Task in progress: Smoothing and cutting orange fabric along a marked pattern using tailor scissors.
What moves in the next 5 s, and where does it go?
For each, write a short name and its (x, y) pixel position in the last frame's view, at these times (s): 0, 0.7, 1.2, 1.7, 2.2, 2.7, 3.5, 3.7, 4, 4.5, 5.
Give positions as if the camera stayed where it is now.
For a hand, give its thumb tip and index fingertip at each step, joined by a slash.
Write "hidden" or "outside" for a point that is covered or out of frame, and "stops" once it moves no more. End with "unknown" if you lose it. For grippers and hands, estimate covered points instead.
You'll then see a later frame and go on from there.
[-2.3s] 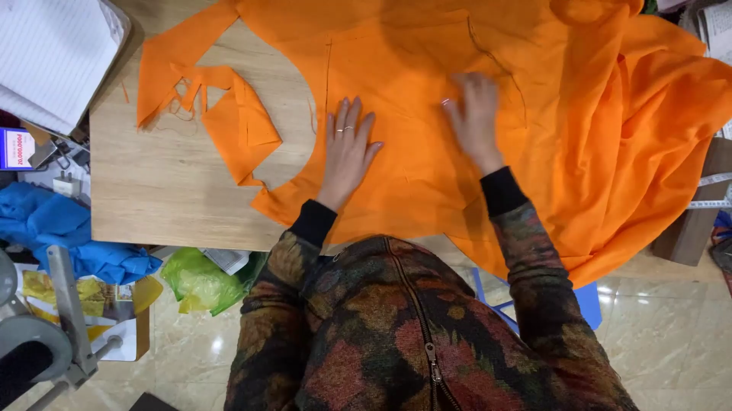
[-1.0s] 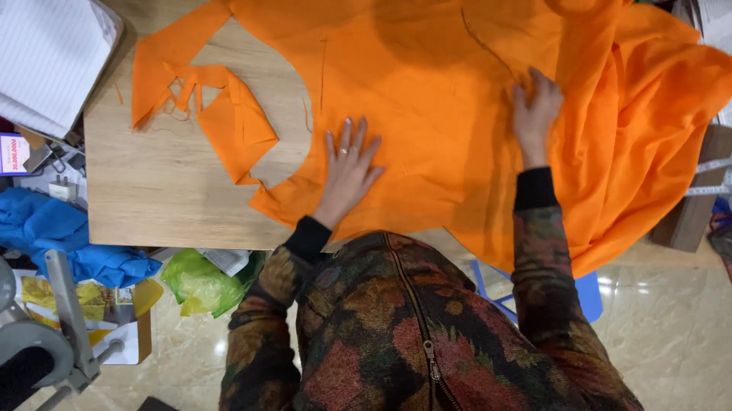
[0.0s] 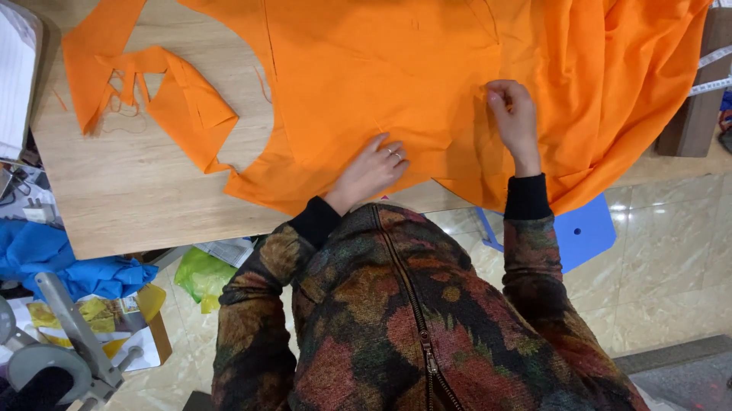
cut orange fabric panel: (383, 78) (383, 75) (379, 57) (384, 55) stops
left hand: (397, 172)/(403, 165) (408, 177)/(404, 169) (265, 103)/(260, 103) (273, 81)/(264, 81) (268, 74)/(272, 87) (263, 72)/(274, 76) (256, 77)/(269, 72) (257, 74)/(273, 81) (262, 82)/(267, 91) (285, 69)/(280, 82) (291, 69)/(280, 82)
right hand: (492, 93)/(489, 84) (500, 83)/(500, 74) (511, 45)/(519, 41) (527, 39)/(518, 35) (502, 43)/(503, 48) (523, 35)/(511, 33) (505, 45)/(509, 34) (505, 44)/(508, 35) (505, 48)/(509, 35) (498, 43)/(508, 34) (496, 43)/(508, 31)

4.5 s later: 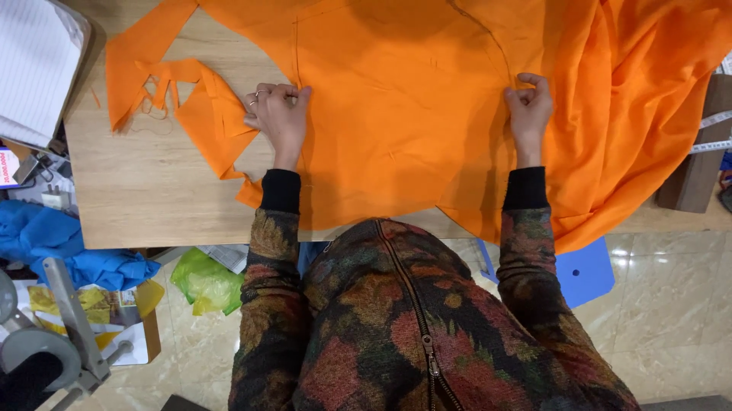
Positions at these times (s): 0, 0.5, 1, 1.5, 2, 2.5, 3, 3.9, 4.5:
cut orange fabric panel: (403, 85) (403, 86) (402, 89) (400, 88) (401, 97) (401, 96) (395, 84) (391, 71) (394, 78)
left hand: (307, 89)/(301, 101) (313, 91)/(301, 101) (306, 92)/(296, 102) (304, 93)/(291, 94) (339, 108)/(334, 97) (324, 81)/(319, 64) (303, 14)/(293, 0) outside (275, 83)/(273, 88)
right hand: (510, 85)/(519, 79) (508, 85)/(519, 76) (507, 94)/(516, 84) (506, 95)/(515, 84) (517, 109)/(518, 100) (521, 95)/(521, 89) (470, 18)/(479, 7) outside (530, 75)/(528, 72)

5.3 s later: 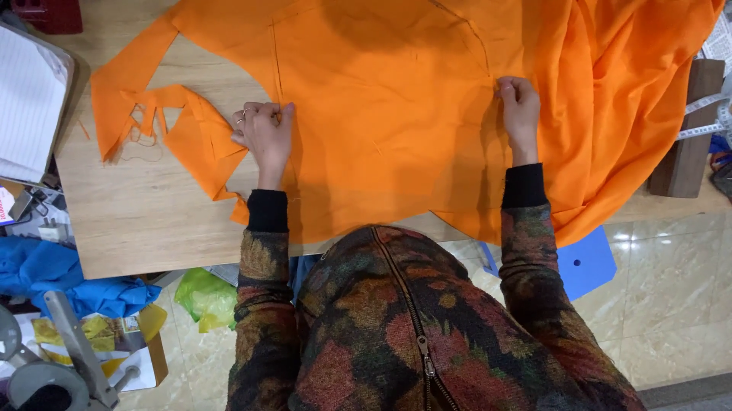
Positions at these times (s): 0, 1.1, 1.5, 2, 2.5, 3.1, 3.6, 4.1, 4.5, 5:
cut orange fabric panel: (384, 89) (384, 96) stops
left hand: (291, 106)/(283, 117) (289, 111)/(283, 120) (287, 108)/(281, 117) (350, 197)/(350, 193) (345, 189)/(346, 191) (353, 196)/(350, 186) (357, 132)/(343, 99) (356, 133)/(343, 99) (355, 132)/(342, 97) (302, 117)/(277, 91)
right hand: (507, 81)/(500, 79) (498, 86)/(503, 80) (496, 82)/(502, 77) (422, 205)/(418, 191) (429, 190)/(427, 188) (420, 202)/(424, 193) (432, 119)/(440, 104) (474, 114)/(478, 108) (499, 115)/(495, 111) (483, 97)/(498, 90)

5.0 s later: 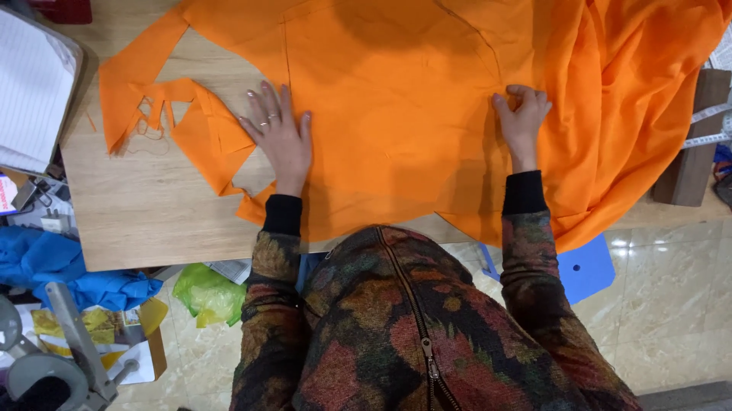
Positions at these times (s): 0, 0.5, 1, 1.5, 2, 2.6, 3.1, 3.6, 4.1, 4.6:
left hand: (311, 112)/(287, 84) (301, 93)/(256, 76) (305, 95)/(251, 78) (321, 103)/(288, 77) (392, 125)/(383, 90) (431, 174)/(435, 139) (438, 209)/(433, 197) (394, 190)/(394, 173) (311, 188)/(303, 183) (297, 199)/(289, 195)
right hand: (493, 97)/(508, 91) (509, 82)/(517, 87) (503, 88)/(515, 85) (493, 98)/(489, 85) (465, 126)/(456, 120) (484, 164)/(478, 159) (476, 157)/(472, 149) (474, 160)/(471, 149) (467, 162)/(466, 153) (385, 154)/(389, 153)

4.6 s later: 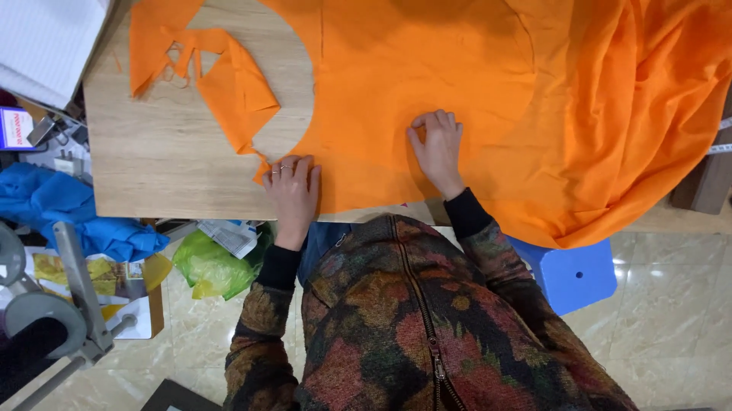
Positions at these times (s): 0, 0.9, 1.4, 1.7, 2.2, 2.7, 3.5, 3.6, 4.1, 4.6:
left hand: (318, 164)/(310, 160) (382, 104)/(375, 66) (385, 104)/(374, 65) (365, 95)/(348, 58) (333, 81)/(308, 46) (318, 79)/(294, 45) stops
right hand: (410, 129)/(414, 128) (448, 113)/(458, 91) (502, 82)/(532, 55) (497, 88)/(529, 61) (488, 14)/outside outside (515, 94)/(543, 68) (517, 94)/(544, 69) (508, 154)/(528, 132) (500, 93)/(532, 68)

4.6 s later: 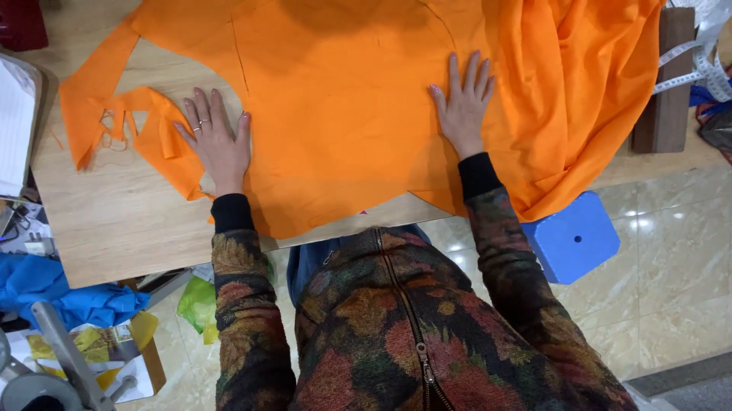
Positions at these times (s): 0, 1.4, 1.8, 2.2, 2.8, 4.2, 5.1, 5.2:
ragged orange fabric offcut: (167, 144) (167, 144) (133, 170) (150, 164) stops
left hand: (247, 112)/(214, 90) (236, 114)/(230, 117) (132, 136)/(131, 122) (248, 159)/(230, 142) (256, 163)/(231, 142) (254, 163)/(230, 140) (297, 149)/(281, 113) (304, 150)/(289, 115)
right hand: (430, 84)/(454, 53) (429, 133)/(444, 105) (389, 152)/(404, 122) (347, 164)/(356, 140) (334, 167)/(341, 148) (314, 119)/(322, 98) (331, 112)/(345, 89) (361, 109)/(376, 85)

